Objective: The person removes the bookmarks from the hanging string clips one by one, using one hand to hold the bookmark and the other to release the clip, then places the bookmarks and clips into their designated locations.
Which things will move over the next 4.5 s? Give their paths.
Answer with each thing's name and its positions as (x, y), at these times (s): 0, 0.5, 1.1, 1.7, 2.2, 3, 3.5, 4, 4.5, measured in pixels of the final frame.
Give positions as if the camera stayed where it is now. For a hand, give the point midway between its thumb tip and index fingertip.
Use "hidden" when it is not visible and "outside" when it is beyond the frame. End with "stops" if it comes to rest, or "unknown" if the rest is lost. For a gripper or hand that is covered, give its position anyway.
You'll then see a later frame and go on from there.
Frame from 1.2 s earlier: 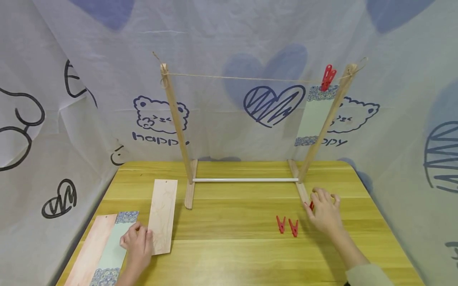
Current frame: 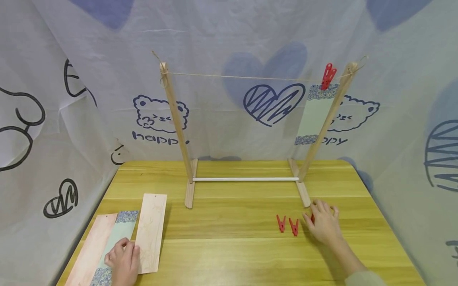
left hand: (140, 241) (136, 245) (134, 245) stops

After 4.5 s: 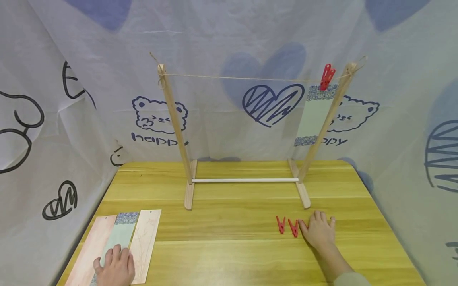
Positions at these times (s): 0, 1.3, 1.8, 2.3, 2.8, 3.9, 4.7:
left hand: (132, 250) (161, 207) (176, 191) (188, 178) (204, 167) (232, 155) (252, 149)
right hand: (300, 215) (312, 191) (317, 182) (324, 167) (330, 153) (337, 127) (340, 111)

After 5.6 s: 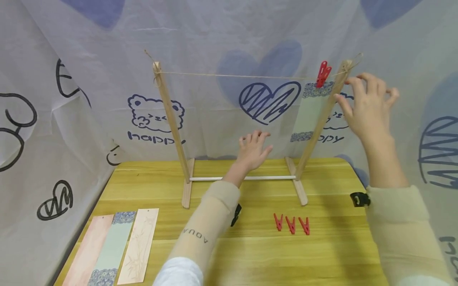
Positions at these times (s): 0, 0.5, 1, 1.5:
left hand: (268, 140) (274, 139) (280, 137) unknown
right hand: (336, 90) (333, 80) (328, 72) unknown

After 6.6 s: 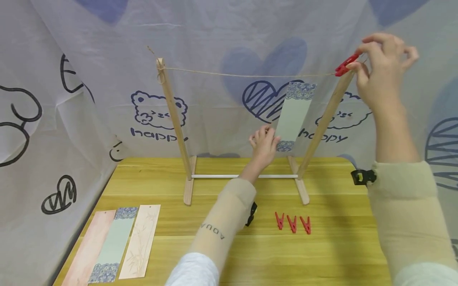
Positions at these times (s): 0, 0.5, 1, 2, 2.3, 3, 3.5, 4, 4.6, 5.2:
green bookmark with blue patterned ends: (293, 118) (286, 122) (278, 127) (266, 137) (262, 141) (251, 151) (243, 156) (234, 163) (227, 173) (215, 180)
red plastic clip: (347, 65) (351, 71) (353, 80) (354, 103) (355, 108) (349, 122) (346, 133) (342, 145) (338, 161) (336, 174)
left hand: (274, 138) (267, 141) (260, 145) (249, 154) (245, 158) (236, 167) (228, 173) (221, 180) (214, 188) (203, 195)
right hand: (347, 57) (351, 64) (352, 77) (351, 101) (350, 107) (344, 123) (341, 134) (334, 146) (330, 159) (326, 172)

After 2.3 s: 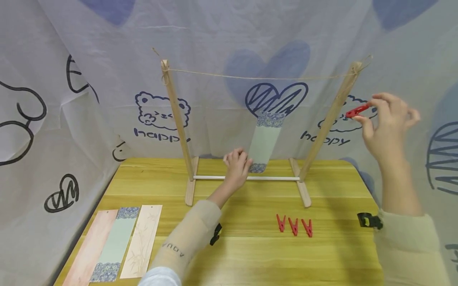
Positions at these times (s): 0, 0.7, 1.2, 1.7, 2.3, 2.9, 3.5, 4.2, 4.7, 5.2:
green bookmark with blue patterned ends: (264, 143) (253, 152) (245, 158) (236, 165) (229, 174) (217, 181) (207, 189) (196, 199) (187, 207) (181, 217)
red plastic clip: (358, 110) (352, 125) (349, 136) (344, 148) (341, 164) (338, 176) (334, 187) (331, 198) (328, 207) (327, 213)
left hand: (247, 160) (238, 168) (230, 174) (223, 181) (216, 189) (205, 196) (196, 205) (186, 214) (179, 221) (173, 230)
right hand: (353, 110) (347, 126) (344, 137) (336, 148) (333, 161) (328, 174) (325, 184) (320, 195) (318, 203) (316, 208)

